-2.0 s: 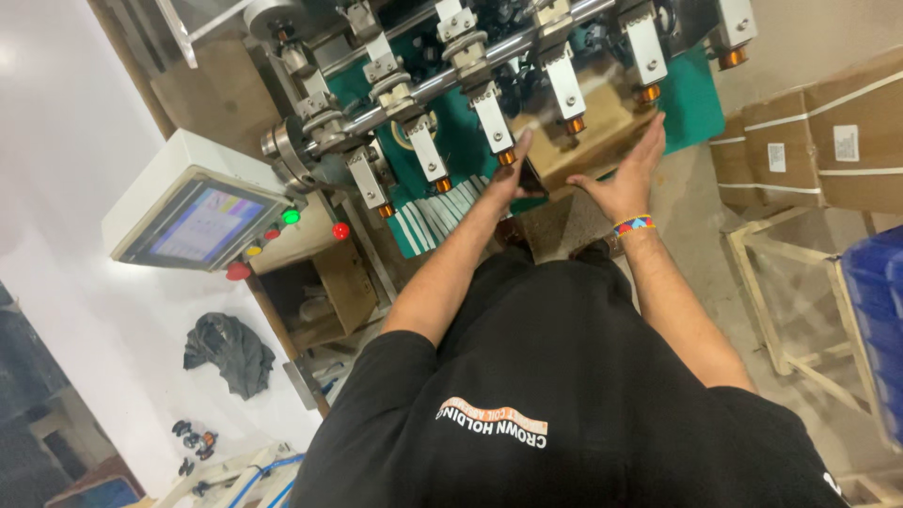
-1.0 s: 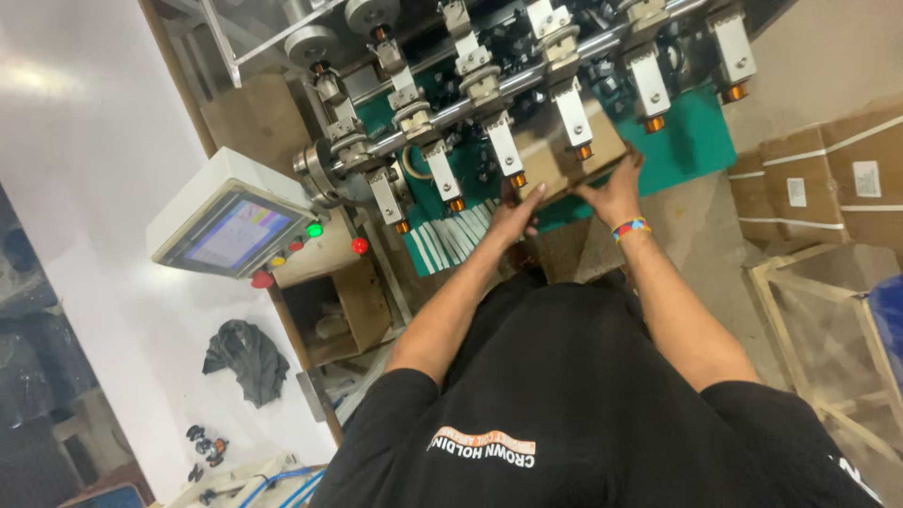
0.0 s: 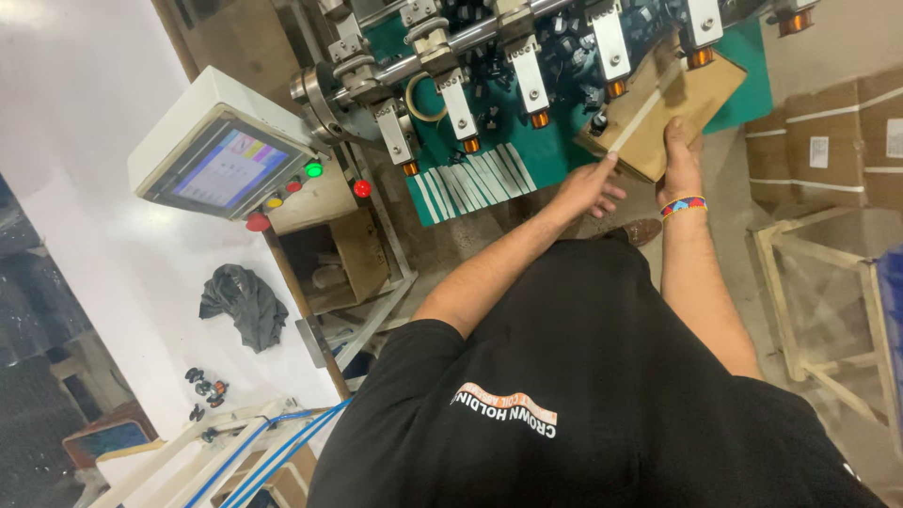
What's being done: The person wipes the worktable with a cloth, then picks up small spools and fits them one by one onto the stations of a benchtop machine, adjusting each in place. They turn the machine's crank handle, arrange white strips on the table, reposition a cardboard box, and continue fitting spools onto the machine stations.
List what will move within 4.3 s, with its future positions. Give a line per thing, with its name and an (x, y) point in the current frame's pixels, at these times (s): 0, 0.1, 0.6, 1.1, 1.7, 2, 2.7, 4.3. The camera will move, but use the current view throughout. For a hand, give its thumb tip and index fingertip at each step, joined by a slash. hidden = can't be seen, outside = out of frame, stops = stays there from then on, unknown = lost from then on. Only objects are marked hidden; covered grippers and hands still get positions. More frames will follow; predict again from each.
brown cardboard box: (663, 110) (665, 108) (663, 127) (662, 134) (674, 148) (670, 150) (744, 181) hidden
left hand: (615, 145)/(616, 160) (587, 140)/(586, 155) (532, 121)/(480, 91) (603, 146)/(579, 111) (631, 199)/(624, 182) (633, 184)/(618, 174) (691, 205)/(665, 201) (634, 190)/(623, 173)
right hand: (676, 109)/(683, 94) (671, 111)/(675, 96) (663, 128)/(680, 118) (658, 146)/(679, 142) (677, 179)/(664, 174) (697, 176)/(678, 164) (761, 226)/(738, 182) outside

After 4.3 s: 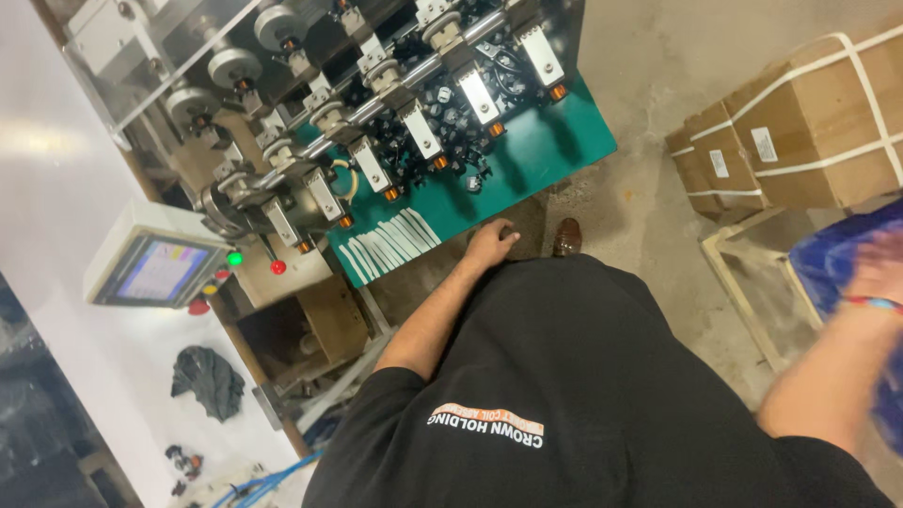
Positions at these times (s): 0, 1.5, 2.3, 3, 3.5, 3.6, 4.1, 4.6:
roll of masking tape: (340, 181) (340, 181) (341, 183) (490, 214) (565, 226) (564, 227) (557, 222) (550, 208)
left hand: (525, 231)/(516, 217) (440, 197)/(439, 163) (361, 193)/(352, 182) (488, 233)/(476, 200) (558, 228)/(546, 214) (563, 230)/(548, 214) (539, 187)/(526, 179) (517, 145)/(511, 146)
right hand: outside (450, 203)/(446, 184) (423, 211)/(399, 187) (506, 231)/(500, 222) (569, 241)/(565, 227) (566, 242)/(566, 230) (552, 209)/(547, 229) (542, 194)/(536, 211)

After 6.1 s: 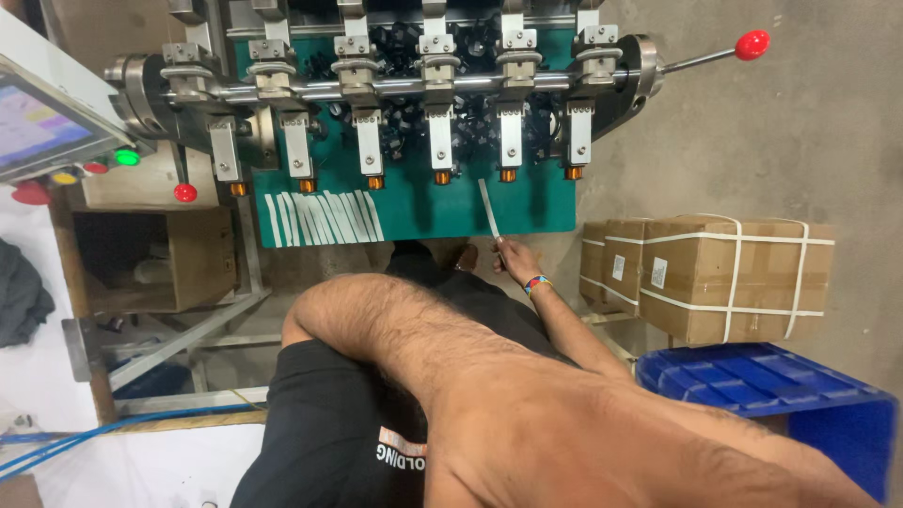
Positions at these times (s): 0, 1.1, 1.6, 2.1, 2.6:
left hand: outside outside outside (483, 256)/(479, 236) (482, 207)/(479, 176)

